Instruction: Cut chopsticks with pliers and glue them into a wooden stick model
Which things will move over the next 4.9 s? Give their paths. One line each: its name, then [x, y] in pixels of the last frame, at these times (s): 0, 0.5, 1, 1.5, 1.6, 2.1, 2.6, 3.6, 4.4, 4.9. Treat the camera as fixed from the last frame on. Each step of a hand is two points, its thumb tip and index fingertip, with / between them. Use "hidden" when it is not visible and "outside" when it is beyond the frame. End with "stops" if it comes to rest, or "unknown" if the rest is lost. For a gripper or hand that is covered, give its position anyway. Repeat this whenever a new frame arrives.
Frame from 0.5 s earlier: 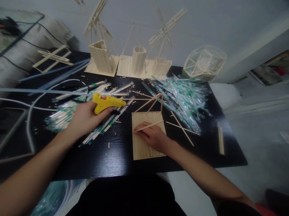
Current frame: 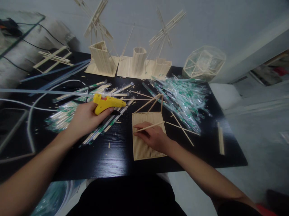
wooden chopstick: [183, 128] [183, 128] [183, 128] [183, 128] [183, 128] [183, 128] [183, 128] [183, 128] [173, 124] [189, 133]
right hand: [135, 134]/[133, 128] [135, 134]/[135, 132] [136, 133]/[134, 132] [140, 144]/[142, 135] [143, 149]/[145, 139] [144, 141]/[145, 141] [145, 134]/[144, 133] [149, 128]/[150, 130] [176, 124]/[172, 124] [188, 120]/[182, 121]

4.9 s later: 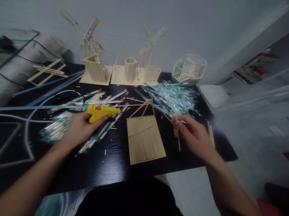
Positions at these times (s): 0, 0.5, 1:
yellow hot glue gun: [102, 112] [107, 134] [109, 134]
wooden chopstick: [178, 133] [147, 168] [143, 166]
left hand: [107, 118]/[100, 121] [105, 146]/[111, 143] [110, 142]/[109, 146]
right hand: [177, 122]/[172, 122] [137, 161]/[134, 161] [138, 162]/[131, 165]

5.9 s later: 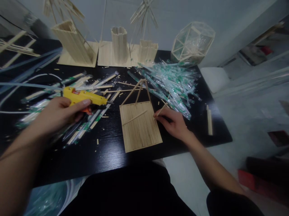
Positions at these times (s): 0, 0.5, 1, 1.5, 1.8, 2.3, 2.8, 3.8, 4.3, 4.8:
yellow hot glue gun: hidden [85, 98] [86, 98] [86, 98] [86, 99] [86, 98] [86, 98] [118, 92] [126, 96] [126, 101]
wooden chopstick: [162, 110] [154, 112] [151, 114] [149, 114] [154, 111] [154, 114] [150, 116] [150, 112] stops

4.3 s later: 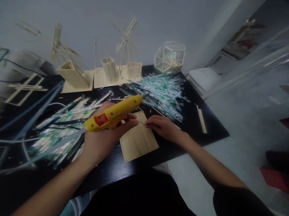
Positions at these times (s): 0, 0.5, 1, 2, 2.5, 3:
yellow hot glue gun: [114, 113] [115, 116] [116, 115] [117, 113] [118, 112] [91, 113]
wooden chopstick: [163, 115] [163, 115] [163, 115] [161, 105] [161, 112] [153, 118]
left hand: [137, 119]/[130, 117] [138, 119]/[125, 114] [137, 119]/[124, 113] [136, 118]/[123, 112] [138, 118]/[127, 111] [113, 114]/[111, 116]
right hand: [147, 126]/[145, 127] [147, 126]/[144, 126] [153, 122]/[149, 122] [163, 109]/[159, 109] [160, 112]/[159, 110] [151, 120]/[151, 118]

